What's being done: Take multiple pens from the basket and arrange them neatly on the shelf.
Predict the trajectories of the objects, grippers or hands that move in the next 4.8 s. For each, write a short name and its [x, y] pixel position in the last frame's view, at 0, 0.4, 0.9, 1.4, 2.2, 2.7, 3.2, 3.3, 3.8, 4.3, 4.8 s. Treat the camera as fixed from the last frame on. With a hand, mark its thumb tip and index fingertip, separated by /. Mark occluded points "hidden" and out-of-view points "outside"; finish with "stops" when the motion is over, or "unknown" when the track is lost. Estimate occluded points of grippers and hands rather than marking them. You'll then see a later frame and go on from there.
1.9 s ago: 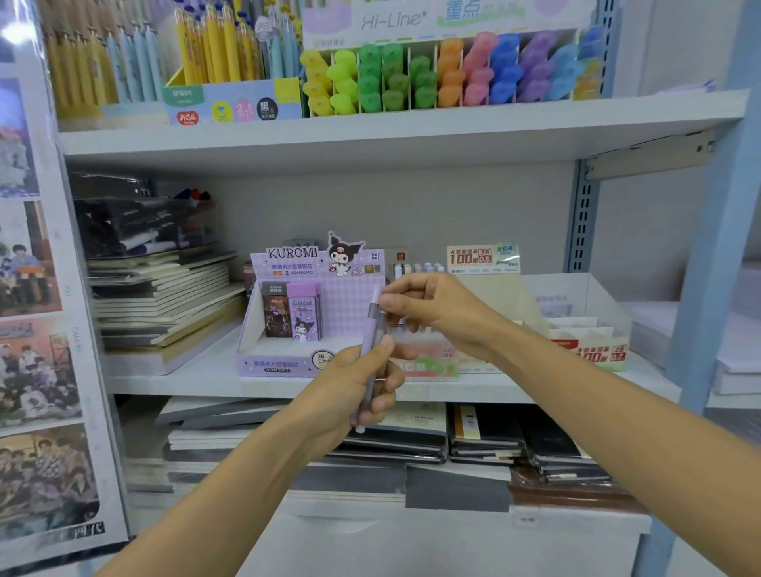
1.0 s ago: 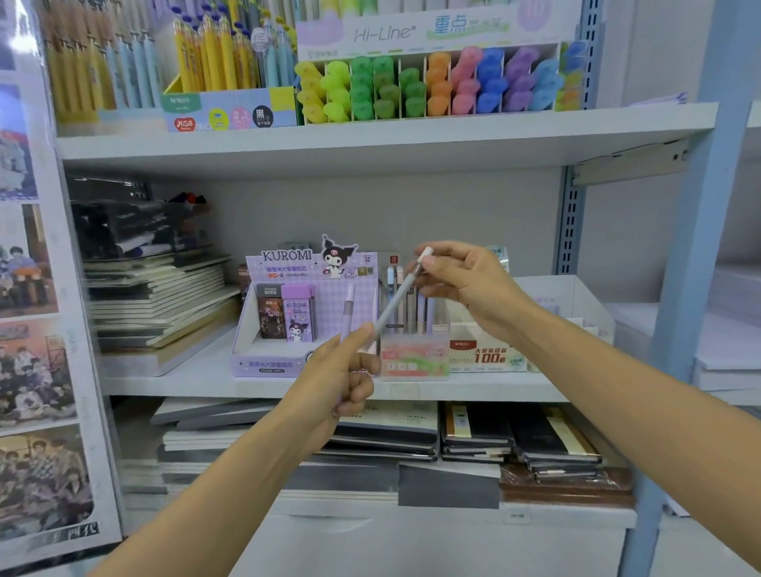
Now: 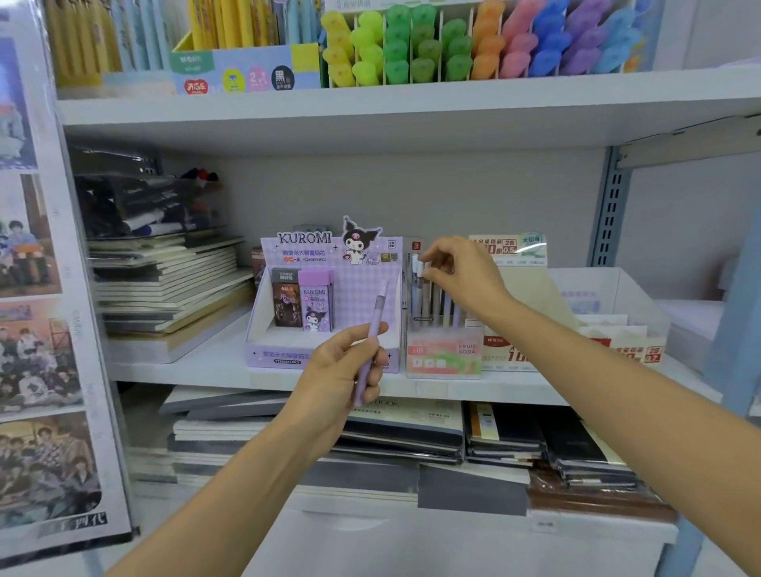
lilac pen: [371, 345] [390, 336] [465, 270] [437, 291] [427, 287] stops
mint-yellow gradient pen: hidden hidden hidden hidden hidden hidden hidden hidden outside outside [463, 529]
light blue pen: hidden hidden hidden hidden hidden hidden hidden hidden outside outside [443, 496]
mint-yellow gradient pen: hidden hidden hidden hidden hidden hidden hidden hidden outside outside [414, 513]
mint-yellow gradient pen: hidden hidden hidden hidden hidden hidden hidden hidden outside outside [389, 536]
left hand: [376, 339]/[390, 328] [398, 337]/[391, 330] [423, 349]/[413, 301] [417, 366]/[408, 302] [411, 513]/[414, 500] outside outside outside outside outside [459, 538]/[441, 537]
right hand: [424, 268]/[420, 258] [408, 277]/[410, 281] [495, 227]/[493, 228] [440, 262]/[442, 263] [439, 435]/[436, 440] outside outside outside outside outside [467, 452]/[450, 441]

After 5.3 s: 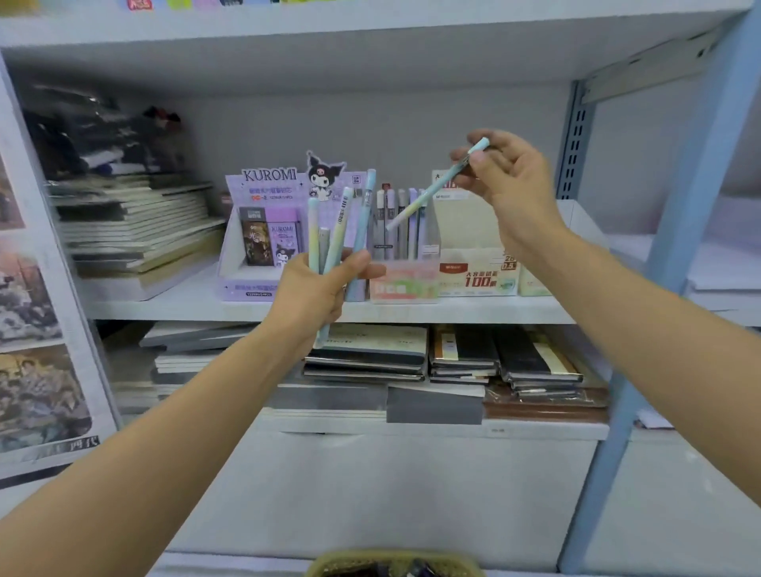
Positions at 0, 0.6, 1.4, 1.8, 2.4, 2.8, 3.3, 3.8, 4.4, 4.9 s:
mint-yellow gradient pen: [436, 184] [412, 212] [404, 218] stops
light blue pen: [363, 232] [358, 214] [362, 216] [365, 218] [438, 178] [419, 215] [412, 228] [413, 216] stops
mint-yellow gradient pen: [335, 244] [330, 213] [332, 214] [335, 212] [346, 218] [343, 222] [352, 229] [379, 229] [389, 213] [393, 196]
light blue pen: hidden hidden hidden hidden [352, 250] [352, 249] [358, 260] [360, 256] [320, 226] [335, 214]
gray pen with white cap: [323, 268] [323, 242] [325, 244] [327, 242] [343, 266] [344, 270] [350, 277] [356, 277] hidden hidden
mint-yellow gradient pen: [314, 262] [315, 239] [319, 240] [321, 240] [338, 239] [336, 243] [345, 250] [356, 249] [313, 229] [328, 218]
left hand: [362, 251]/[356, 265] [357, 227]/[362, 241] [359, 230]/[361, 238] [364, 230]/[366, 240] [369, 226]/[378, 230] [368, 228]/[377, 236] [380, 236]/[391, 248] [403, 242]/[395, 253] [364, 204]/[361, 197] [381, 189]/[370, 193]
right hand: [476, 160]/[469, 144] [427, 182]/[417, 174] [406, 184]/[401, 181] [404, 174]/[404, 167] [459, 139]/[457, 127] [426, 188]/[421, 178] [415, 203]/[414, 193] [406, 182]/[403, 183] [441, 215]/[434, 221] [425, 233]/[413, 245]

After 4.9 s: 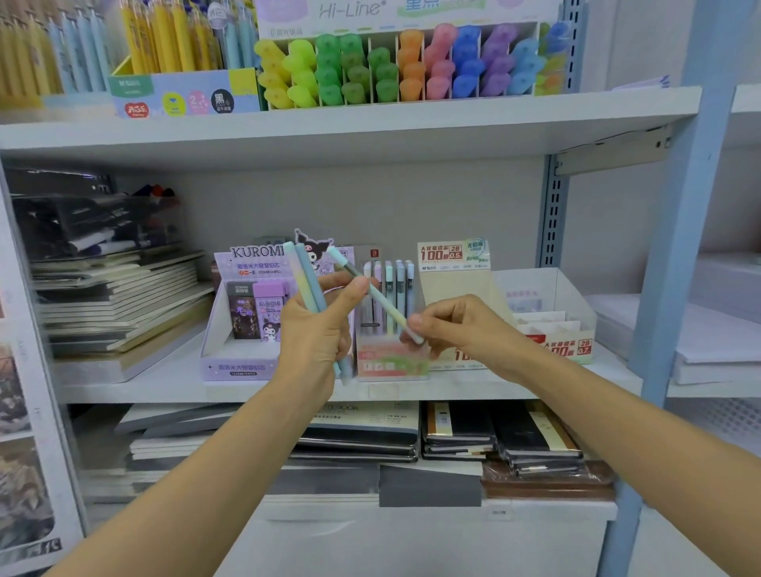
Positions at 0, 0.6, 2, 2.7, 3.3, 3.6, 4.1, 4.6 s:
mint-yellow gradient pen: [375, 294] [393, 326] [408, 290] [406, 295] [406, 295] [406, 295] [406, 295] hidden
light blue pen: [319, 303] [349, 313] [355, 327] [362, 324] [359, 298] [366, 319] [389, 255] [378, 292]
gray pen with white cap: hidden hidden [345, 349] [347, 349] [305, 324] [314, 319] [312, 327] [315, 326]
mint-yellow gradient pen: [312, 307] [340, 309] [337, 333] [341, 339] [299, 330] [307, 325] [305, 321] [306, 327]
left hand: [364, 279]/[354, 279] [398, 303]/[384, 303] [361, 311]/[382, 308] [366, 313]/[390, 315] [344, 303]/[339, 307] [352, 299]/[355, 300] [319, 306]/[336, 308] [323, 309]/[341, 316]
right hand: [409, 317]/[399, 328] [390, 283]/[388, 274] [413, 264]/[412, 257] [411, 250]/[406, 244] [411, 304]/[414, 313] [383, 322]/[380, 331] [409, 218]/[406, 219] [385, 270]/[383, 268]

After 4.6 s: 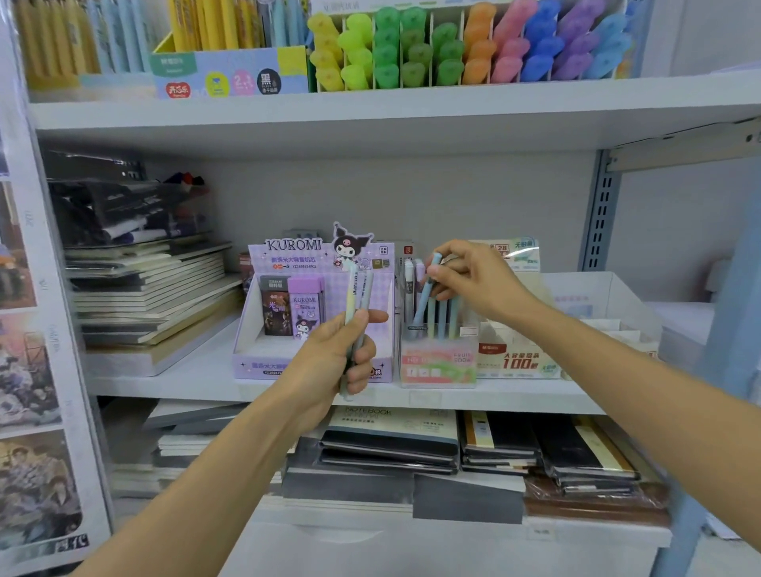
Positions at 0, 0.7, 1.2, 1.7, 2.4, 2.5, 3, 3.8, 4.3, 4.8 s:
gray pen with white cap: [359, 327] [378, 329] [408, 295] [435, 327] [437, 293] [436, 294] [424, 297] stops
mint-yellow gradient pen: [348, 327] [359, 322] [346, 295] [383, 293] [375, 309] [377, 311] [384, 320] [427, 315] [473, 253] [447, 300]
left hand: [368, 309]/[385, 317] [389, 321]/[392, 328] [397, 297]/[391, 288] [425, 305]/[423, 306] [377, 309]/[396, 299] [379, 309]/[395, 305] [387, 323]/[392, 325] [417, 302]/[415, 287] [423, 325]/[425, 287] [422, 372]/[425, 309]
right hand: [431, 269]/[428, 266] [405, 269]/[394, 253] [452, 320]/[449, 323] [413, 271]/[399, 258] [433, 266]/[440, 264] [432, 268]/[439, 263] [420, 251]/[420, 247] [462, 319]/[453, 318] [503, 213]/[492, 214] [458, 267]/[452, 270]

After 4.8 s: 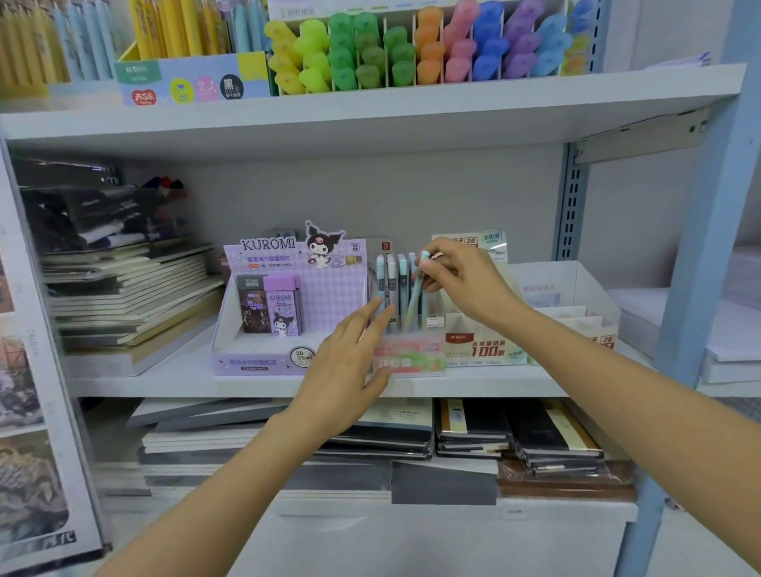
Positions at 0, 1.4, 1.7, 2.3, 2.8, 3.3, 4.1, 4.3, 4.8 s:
left hand: [392, 362]/[392, 302] outside outside outside outside outside outside outside outside
right hand: [423, 260]/[419, 263] outside outside outside outside outside outside outside outside

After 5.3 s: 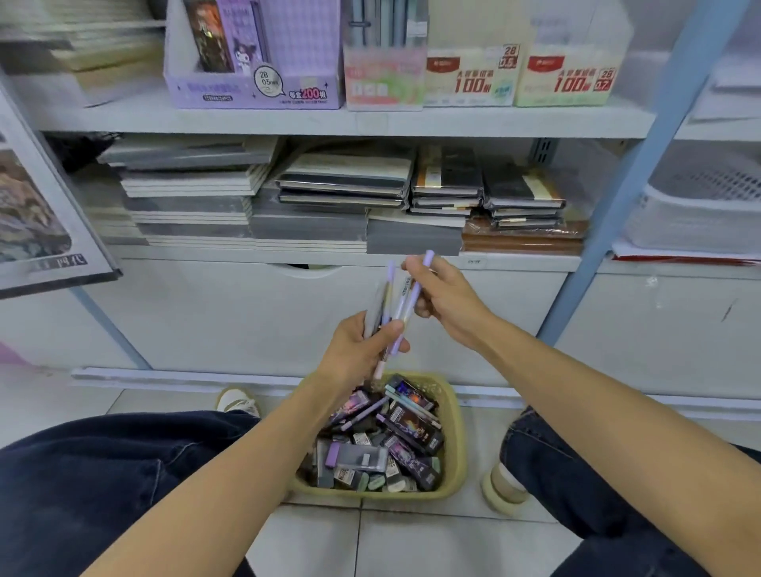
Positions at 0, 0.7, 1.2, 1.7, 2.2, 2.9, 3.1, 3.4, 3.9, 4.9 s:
bunch of gray pens: [372, 321] [301, 11] outside outside [308, 3] outside [313, 16] outside outside outside
purple gradient pen: [411, 302] outside outside outside outside outside outside stops
pink-blue gradient pen: [391, 331] [339, 28] [338, 4] [346, 7] [347, 13] [374, 5] outside outside [390, 2] outside
purple-yellow gradient pen: [388, 307] [323, 1] outside outside outside outside outside outside outside outside
left hand: [399, 319]/[396, 334] outside/[348, 44] outside/[343, 25] outside/[353, 31] outside/[353, 31] outside/[373, 35] outside/[361, 36] outside outside outside/[350, 7]
right hand: [407, 259]/[402, 273] outside outside outside outside outside outside outside [409, 33]/[399, 38] outside

